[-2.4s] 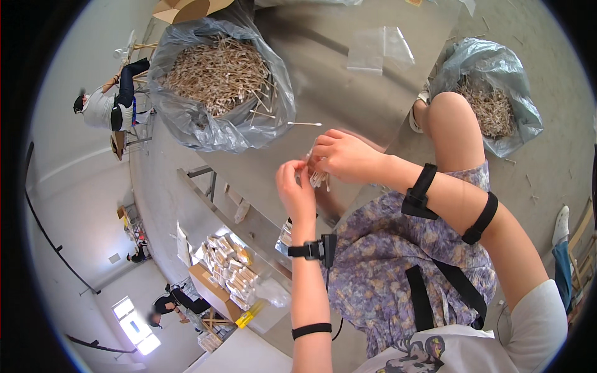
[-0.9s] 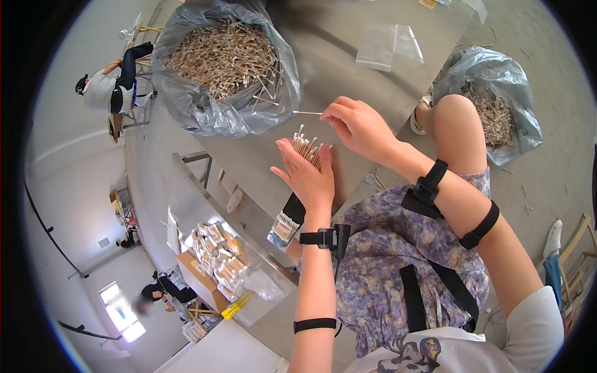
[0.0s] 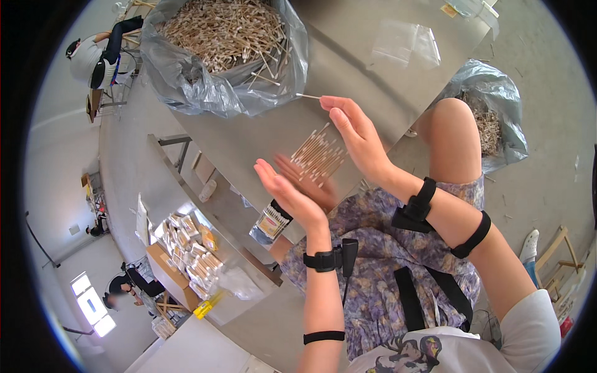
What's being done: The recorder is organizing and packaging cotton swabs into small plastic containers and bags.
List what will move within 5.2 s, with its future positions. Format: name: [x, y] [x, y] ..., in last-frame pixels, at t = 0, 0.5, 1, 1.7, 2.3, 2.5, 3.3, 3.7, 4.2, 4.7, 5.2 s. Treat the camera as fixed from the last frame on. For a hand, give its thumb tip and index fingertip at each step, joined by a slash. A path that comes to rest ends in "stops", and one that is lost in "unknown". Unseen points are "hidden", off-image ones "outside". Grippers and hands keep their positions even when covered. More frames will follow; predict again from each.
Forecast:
left hand: [279, 175]/[259, 163] [259, 181]/[260, 157] [265, 180]/[263, 153] [337, 159]/[289, 144] [271, 185]/[268, 164] [267, 185]/[263, 163] [345, 169]/[291, 154] [334, 174]/[279, 157] [348, 171]/[293, 152] [351, 168]/[295, 150] [354, 176]/[289, 157]
right hand: [332, 111]/[323, 102] [320, 115]/[306, 106] [318, 126]/[301, 117] [344, 98]/[320, 95] [314, 129]/[298, 121] [320, 115]/[302, 108] [322, 140]/[321, 135] [320, 138]/[320, 134] [313, 151]/[317, 148] [326, 146]/[322, 138] [508, 116]/[511, 114]

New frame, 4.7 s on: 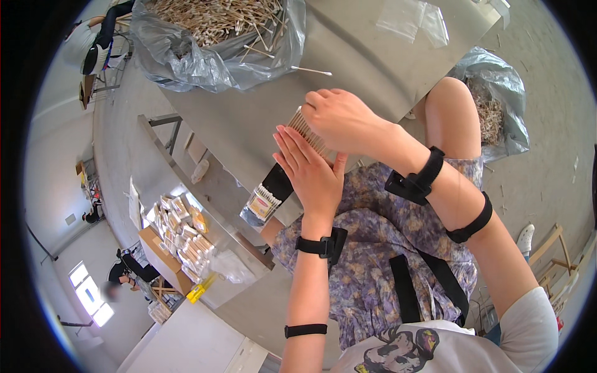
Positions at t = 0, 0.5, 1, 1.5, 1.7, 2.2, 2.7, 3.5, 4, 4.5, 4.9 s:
left hand: [347, 148]/[287, 127] [349, 156]/[281, 134] [359, 145]/[294, 124] unknown
right hand: [320, 124]/[316, 115] [514, 105]/[517, 103] [393, 93]/[384, 80] [348, 127]/[343, 131] [348, 127]/[345, 132] [348, 125]/[343, 131] [347, 122]/[341, 126] [339, 121]/[335, 125] [337, 119]/[334, 122] [335, 117]/[330, 119] [332, 115]/[325, 117]

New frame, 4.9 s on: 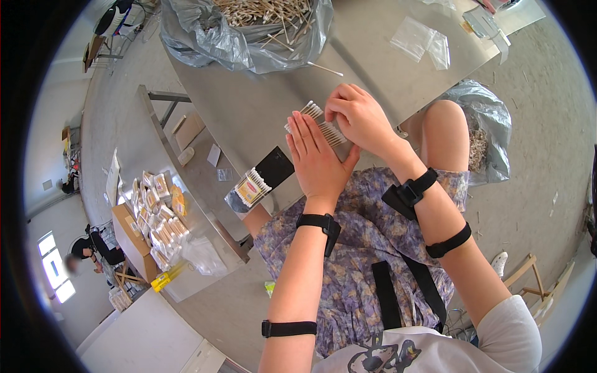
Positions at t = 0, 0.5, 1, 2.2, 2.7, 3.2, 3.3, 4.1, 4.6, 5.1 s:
bundle of cotton swabs: [319, 125] [319, 125] [320, 140] [286, 162] [287, 161] [289, 162] [286, 164] [274, 177] [268, 184] hidden
right hand: [337, 114]/[331, 114] [330, 112]/[326, 112] [337, 92]/[334, 81] [280, 143]/[267, 121] [277, 143]/[265, 123] [280, 142]/[265, 121] [277, 143]/[262, 122] [251, 168]/[237, 147] [258, 155]/[254, 140] [317, 111]/[307, 80]

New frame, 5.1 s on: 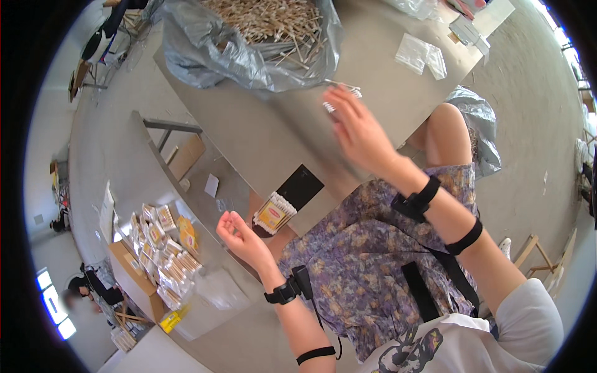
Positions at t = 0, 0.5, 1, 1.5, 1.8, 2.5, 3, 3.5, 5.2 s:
small bunch of cotton swabs: [341, 100] [327, 120] [331, 124] [332, 123] [330, 123] hidden hidden hidden hidden
handful of cotton swabs: hidden hidden hidden hidden [303, 91] [327, 141] [327, 132] [323, 138] [328, 127]
left hand: [232, 214]/[229, 214] [291, 79]/[280, 63] [308, 42]/[301, 20] [303, 52]/[300, 47] [311, 118]/[313, 109] [340, 146]/[323, 123] [304, 154]/[302, 147] [308, 143]/[312, 131] [355, 140]/[310, 117]
right hand: [336, 126]/[326, 96] [340, 124]/[337, 119] [339, 129]/[338, 125] [340, 126]/[335, 122] [340, 127]/[335, 120] [339, 136]/[327, 120] [346, 124]/[341, 122] [341, 131]/[334, 123] [353, 108]/[345, 105]

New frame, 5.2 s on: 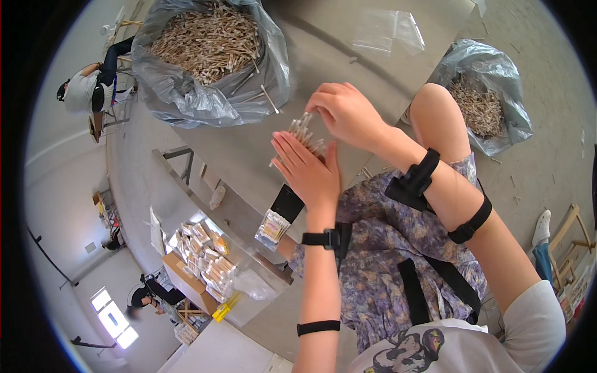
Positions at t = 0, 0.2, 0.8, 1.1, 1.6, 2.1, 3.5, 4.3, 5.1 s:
handful of cotton swabs: [303, 140] [295, 138] [295, 143] [293, 149] [295, 144] [298, 138] [309, 148] [312, 144] [308, 152]
left hand: [335, 145]/[283, 135] [338, 149]/[285, 141] [330, 160]/[271, 144] [320, 171]/[281, 147] [351, 166]/[297, 154] [342, 147]/[288, 137] [339, 150]/[287, 141] [290, 129]/[289, 114] [290, 162]/[279, 148]
right hand: [321, 116]/[312, 115] [322, 109]/[312, 109] [319, 111]/[310, 112] [317, 113]/[308, 115] [318, 114]/[310, 115] [319, 112]/[311, 113] [315, 125]/[310, 117] [494, 97]/[491, 84] [321, 121]/[314, 114]

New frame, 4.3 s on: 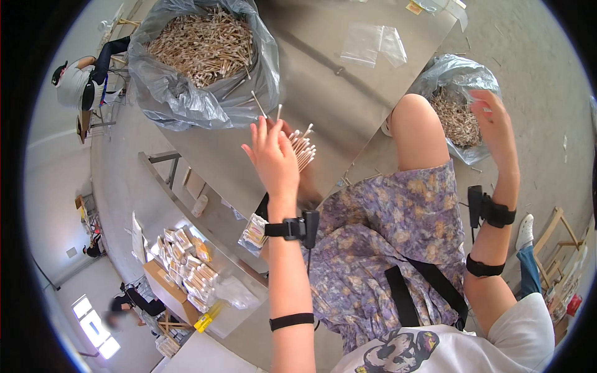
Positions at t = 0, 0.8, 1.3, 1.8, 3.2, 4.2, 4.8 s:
handful of cotton swabs: [299, 150] [296, 157] [296, 154] [297, 152] [295, 163] [296, 165] [298, 158]
left hand: [280, 135]/[278, 121] [278, 166]/[268, 152] unknown
right hand: [474, 105]/[471, 93] [310, 127]/[304, 120] [316, 113]/[311, 107] [314, 105]/[312, 102] [303, 117]/[290, 113] [307, 137]/[292, 127] [329, 138]/[320, 143]

